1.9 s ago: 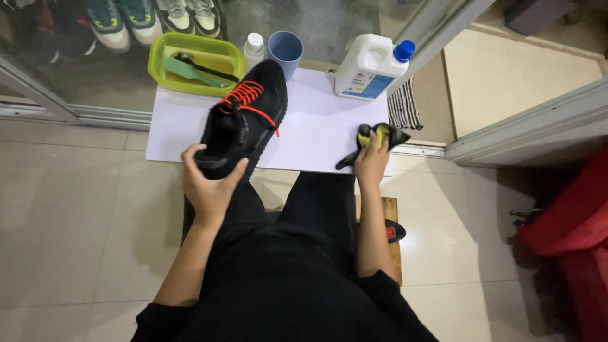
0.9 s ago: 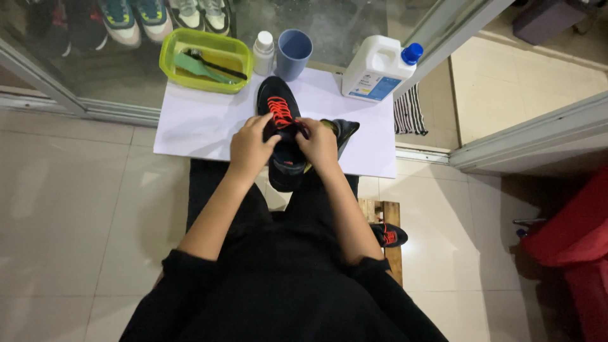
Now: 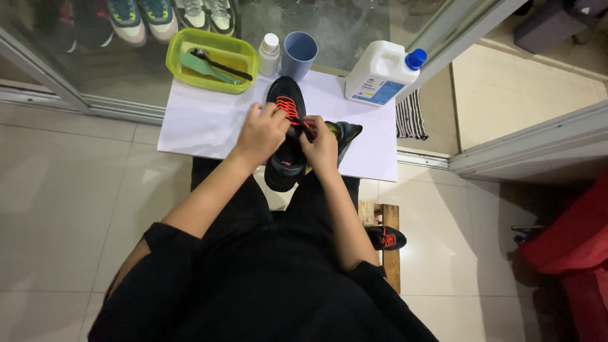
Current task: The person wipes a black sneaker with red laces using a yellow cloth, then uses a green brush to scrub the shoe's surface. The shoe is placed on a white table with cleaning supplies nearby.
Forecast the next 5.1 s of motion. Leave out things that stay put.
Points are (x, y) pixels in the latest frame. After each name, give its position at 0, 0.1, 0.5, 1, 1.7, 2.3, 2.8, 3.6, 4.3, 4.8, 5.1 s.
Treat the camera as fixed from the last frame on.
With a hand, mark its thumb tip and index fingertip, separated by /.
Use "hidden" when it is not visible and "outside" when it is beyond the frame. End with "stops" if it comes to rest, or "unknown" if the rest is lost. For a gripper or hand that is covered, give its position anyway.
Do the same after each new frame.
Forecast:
black sneaker with red laces: (287, 133) (287, 133) (285, 133) (283, 131) (287, 132) (283, 117) (286, 119) (285, 122) (295, 142) stops
yellow cloth with dark edging: (342, 136) (342, 136) (342, 136) (342, 136) (325, 139) (297, 138) (305, 135) (302, 122) (317, 151) hidden hidden
left hand: (285, 128)/(284, 126) (280, 129)/(279, 122) (289, 141)/(283, 127) (283, 148)/(280, 116) (285, 125)/(288, 116) (290, 124)/(286, 115) (292, 122)/(286, 116) (294, 114)/(287, 116) (278, 167)/(309, 124) (291, 168)/(307, 124) (296, 170)/(302, 121)
right hand: (301, 135)/(304, 120) (300, 140)/(306, 120) (319, 121)/(318, 115) (294, 100)/(295, 83) (316, 154)/(331, 134) (309, 146)/(300, 133) (304, 149)/(332, 107) (295, 134)/(302, 133) (332, 149)/(325, 143) (310, 145)/(306, 144) (319, 152)/(316, 143)

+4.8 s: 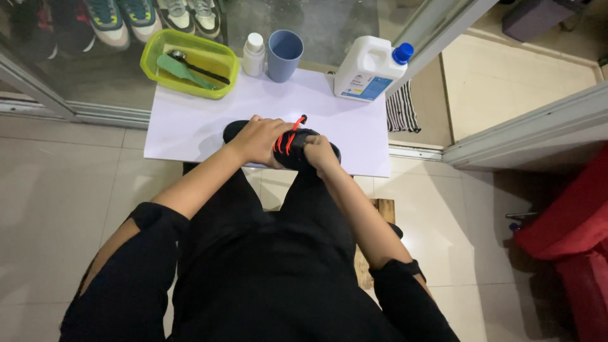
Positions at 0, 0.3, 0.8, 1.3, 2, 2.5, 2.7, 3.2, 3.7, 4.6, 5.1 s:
yellow cloth with dark edging: hidden hidden hidden hidden hidden hidden hidden hidden (354, 110) (311, 151) (322, 145)
right hand: (301, 147)/(297, 146) (310, 154)/(307, 145) (303, 144)/(300, 143) (304, 153)/(302, 146) (305, 140)/(304, 143) (302, 153)/(301, 145) (301, 150)/(300, 144) (300, 142)/(300, 143) (375, 112)/(377, 115) (308, 154)/(329, 133) (313, 132)/(316, 133)

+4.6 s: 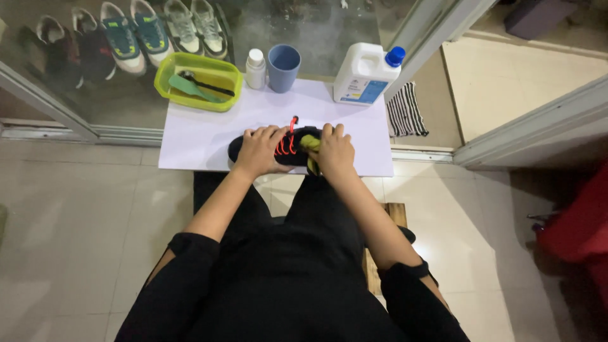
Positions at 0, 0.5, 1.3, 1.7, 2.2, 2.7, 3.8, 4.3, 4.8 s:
black sneaker with red laces: (287, 147) (286, 149) (285, 145) (284, 150) (286, 149) (303, 136) (301, 139) (307, 137) (305, 143)
yellow cloth with dark edging: (312, 150) (322, 142) (345, 124) (314, 152) (376, 100) (361, 133) (317, 148) (286, 135) (340, 122)
left hand: (290, 171)/(287, 128) (287, 171)/(287, 129) (290, 167)/(284, 127) (289, 169)/(285, 129) (322, 153)/(314, 134) (310, 154)/(305, 158) (309, 157)/(300, 134) (299, 174)/(251, 134) (299, 179)/(279, 140)
right hand: (310, 155)/(329, 134) (314, 134)/(317, 135) (344, 131)/(347, 101) (308, 146)/(292, 140) (394, 97)/(402, 78) (343, 141)/(342, 127) (326, 160)/(331, 139) (288, 157)/(288, 134) (336, 136)/(340, 116)

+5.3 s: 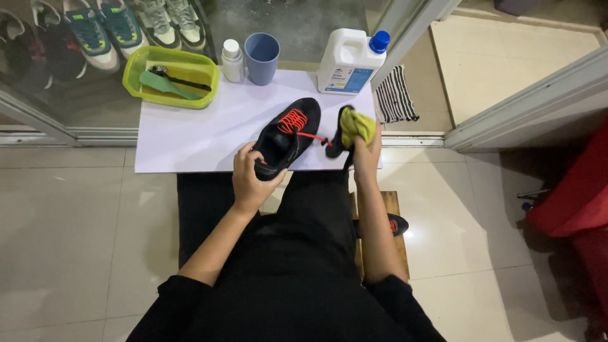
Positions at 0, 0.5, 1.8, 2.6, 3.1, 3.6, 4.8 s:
black sneaker with red laces: (286, 137) (286, 138) (278, 138) (272, 136) (277, 141) (262, 148) (277, 138)
yellow cloth with dark edging: (353, 130) (339, 119) (309, 105) (321, 159) (322, 101) (315, 128) (344, 125)
left hand: (284, 170)/(261, 161) (279, 173)/(257, 167) (268, 173)/(246, 156) (261, 165)/(233, 144) (263, 174)/(243, 157) (240, 164)/(215, 151) (272, 173)/(239, 163)
right hand: (358, 140)/(368, 115) (320, 129)/(339, 101) (321, 119)/(309, 104) (324, 164)/(324, 149) (328, 110)/(324, 94) (310, 143)/(314, 119) (329, 150)/(337, 137)

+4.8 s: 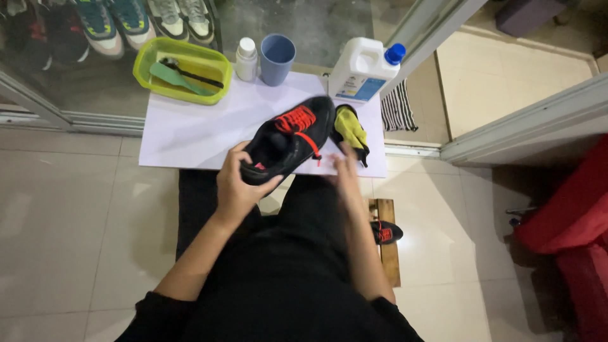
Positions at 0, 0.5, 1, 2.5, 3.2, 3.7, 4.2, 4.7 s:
black sneaker with red laces: (288, 141) (313, 139) (292, 150) (298, 152) (426, 231) (419, 274) (396, 261) (394, 258)
left hand: (280, 176)/(248, 163) (300, 187)/(287, 162) (276, 164)/(268, 130) (278, 160)/(298, 152) (423, 228)/(420, 226) (377, 269)/(375, 260) (385, 257)/(379, 248) (411, 244)/(421, 236)
right hand: (336, 156)/(343, 143) (331, 179)/(327, 166) (322, 138)/(319, 113) (308, 200)/(345, 184) (400, 279)/(409, 278) (392, 279)/(399, 280) (369, 262)/(375, 263) (372, 259)/(388, 261)

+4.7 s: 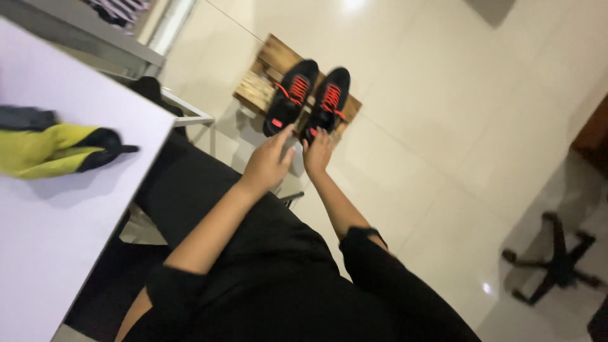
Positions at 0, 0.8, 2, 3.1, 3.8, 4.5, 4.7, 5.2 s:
yellow cloth with dark edging: (57, 144) (63, 157) (37, 315) (29, 232) (57, 222) stops
left hand: (291, 150)/(292, 125) (39, 182)/(46, 181) (105, 332)/outside (32, 334)/(3, 327) outside outside outside (275, 145)/(274, 124)
right hand: (304, 140)/(318, 126) (74, 212)/(60, 214) outside (99, 237)/(86, 221) (8, 260)/outside (70, 232)/(24, 227) (198, 138)/(182, 124) (271, 134)/(273, 126)

